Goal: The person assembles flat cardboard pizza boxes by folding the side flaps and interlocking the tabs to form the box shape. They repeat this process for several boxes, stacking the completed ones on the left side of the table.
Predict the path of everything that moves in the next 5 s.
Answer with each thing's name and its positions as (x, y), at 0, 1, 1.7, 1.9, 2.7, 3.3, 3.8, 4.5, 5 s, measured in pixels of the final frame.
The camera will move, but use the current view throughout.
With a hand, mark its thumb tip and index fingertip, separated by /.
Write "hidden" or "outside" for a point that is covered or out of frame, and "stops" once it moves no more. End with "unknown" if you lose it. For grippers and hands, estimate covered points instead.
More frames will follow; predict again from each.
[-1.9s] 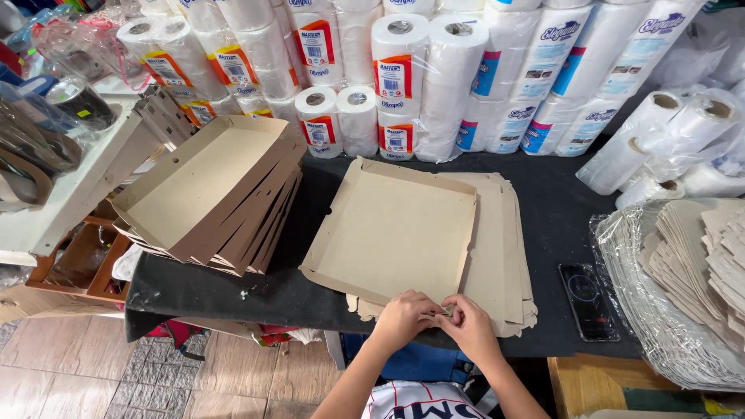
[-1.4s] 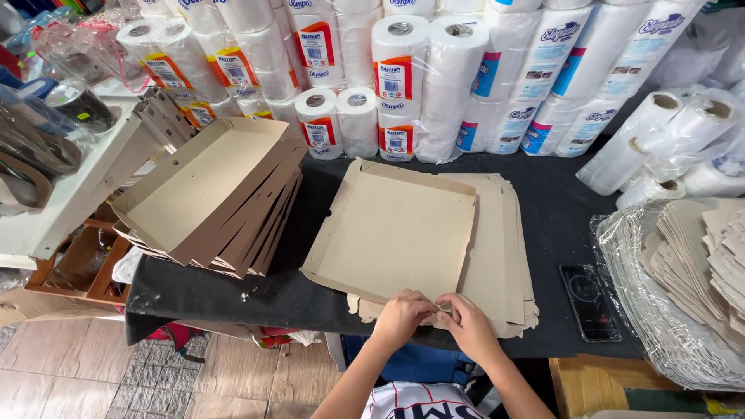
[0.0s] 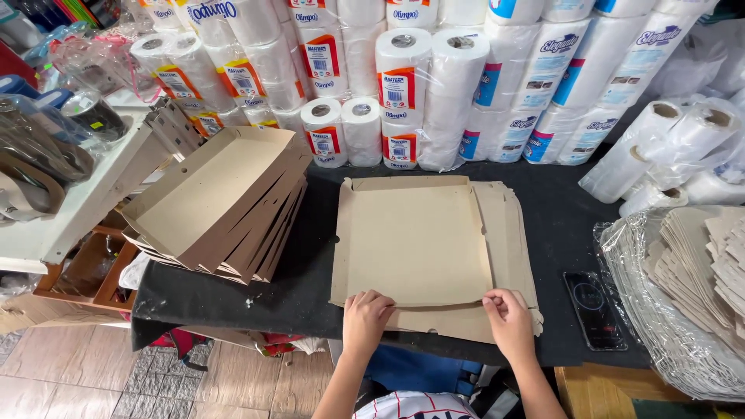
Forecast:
brown cardboard pizza box tray: (411, 242) (429, 249) (425, 245) (425, 245) (424, 241) stops
left hand: (394, 307)/(393, 306) (403, 325)/(406, 328) (425, 328)/(425, 331) (427, 329)/(427, 332) (435, 320)/(442, 323) (416, 306)/(416, 307) (423, 304)/(426, 306) (429, 306)/(437, 308) (451, 314)/(449, 315)
right hand: (487, 299)/(484, 298) (464, 308)/(464, 304) (431, 339)/(437, 336) (434, 337)/(440, 335) (444, 325)/(450, 333) (446, 323)/(455, 321) (447, 317)/(449, 316) (454, 317)/(448, 312) (458, 316)/(454, 312)

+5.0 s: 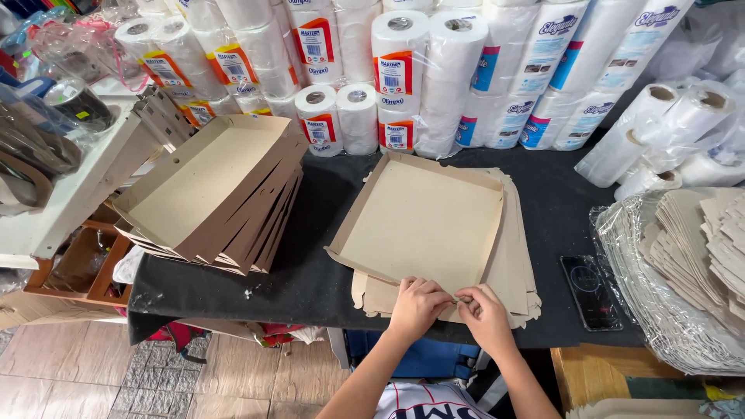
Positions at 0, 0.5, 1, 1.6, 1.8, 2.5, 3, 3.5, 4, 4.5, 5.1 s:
brown cardboard pizza box tray: (419, 227) (420, 226) (426, 230) (429, 235) (433, 242) (436, 244) (439, 242) (430, 233) (413, 229) stops
left hand: (452, 300)/(451, 301) (451, 301)/(450, 302) (421, 295)/(417, 292) (422, 299)/(417, 302) (430, 310)/(429, 313) (404, 350)/(407, 328) (413, 317)/(415, 319) (431, 312)/(428, 314) (450, 304)/(449, 306) (453, 303)/(455, 305) (440, 303)/(451, 303)
right hand: (459, 302)/(455, 298) (461, 303)/(454, 298) (481, 299)/(471, 303) (453, 312)/(443, 297) (445, 319)/(437, 307) (465, 308)/(460, 309) (466, 313)/(462, 307) (449, 317)/(450, 306) (457, 309)/(456, 311) (455, 306)/(460, 294) (454, 305)/(448, 282)

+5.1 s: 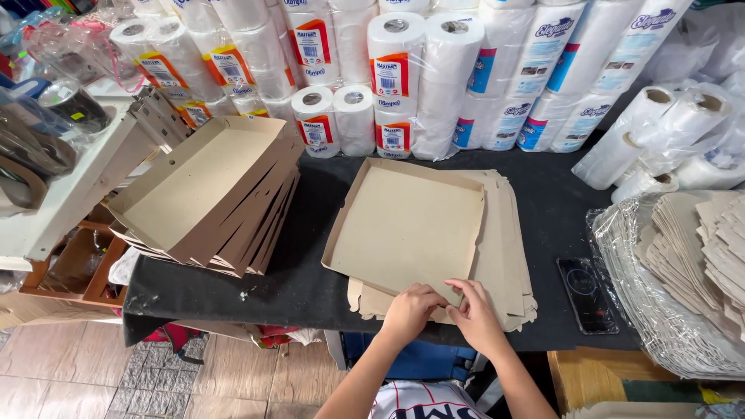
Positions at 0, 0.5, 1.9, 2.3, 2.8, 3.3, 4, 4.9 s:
left hand: (437, 304)/(447, 305) (440, 307)/(447, 305) (401, 292)/(406, 292) (358, 288)/(358, 287) (359, 291)/(356, 277) (358, 292)/(357, 276) (359, 292)/(356, 277) (432, 301)/(436, 302)
right hand: (450, 307)/(444, 283) (450, 310)/(440, 291) (469, 301)/(466, 303) (494, 291)/(490, 289) (482, 292)/(486, 289) (479, 291)/(476, 286) (474, 297)/(473, 290) (452, 306)/(458, 307)

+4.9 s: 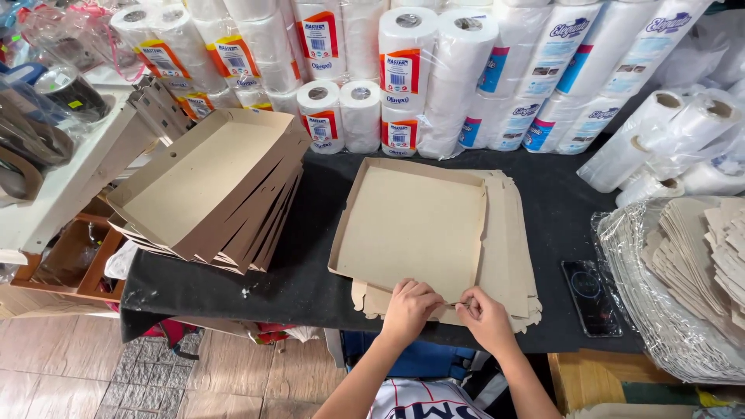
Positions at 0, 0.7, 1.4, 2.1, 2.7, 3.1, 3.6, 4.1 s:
brown cardboard pizza box tray: (411, 228) (408, 228) (409, 226) (415, 227) (413, 231) (402, 210) (316, 176) (232, 173)
left hand: (438, 301)/(442, 303) (446, 300)/(447, 300) (450, 299)/(451, 299) (387, 278)/(380, 267) (345, 282)/(333, 263) (330, 283)/(314, 254) (247, 294)/(210, 266) (184, 292)/(136, 270)
right hand: (457, 307)/(464, 308) (458, 304)/(454, 299) (455, 305)/(453, 303) (478, 294)/(475, 288) (480, 290)/(479, 268) (471, 287)/(476, 259) (404, 263)/(426, 204) (339, 197)/(352, 156)

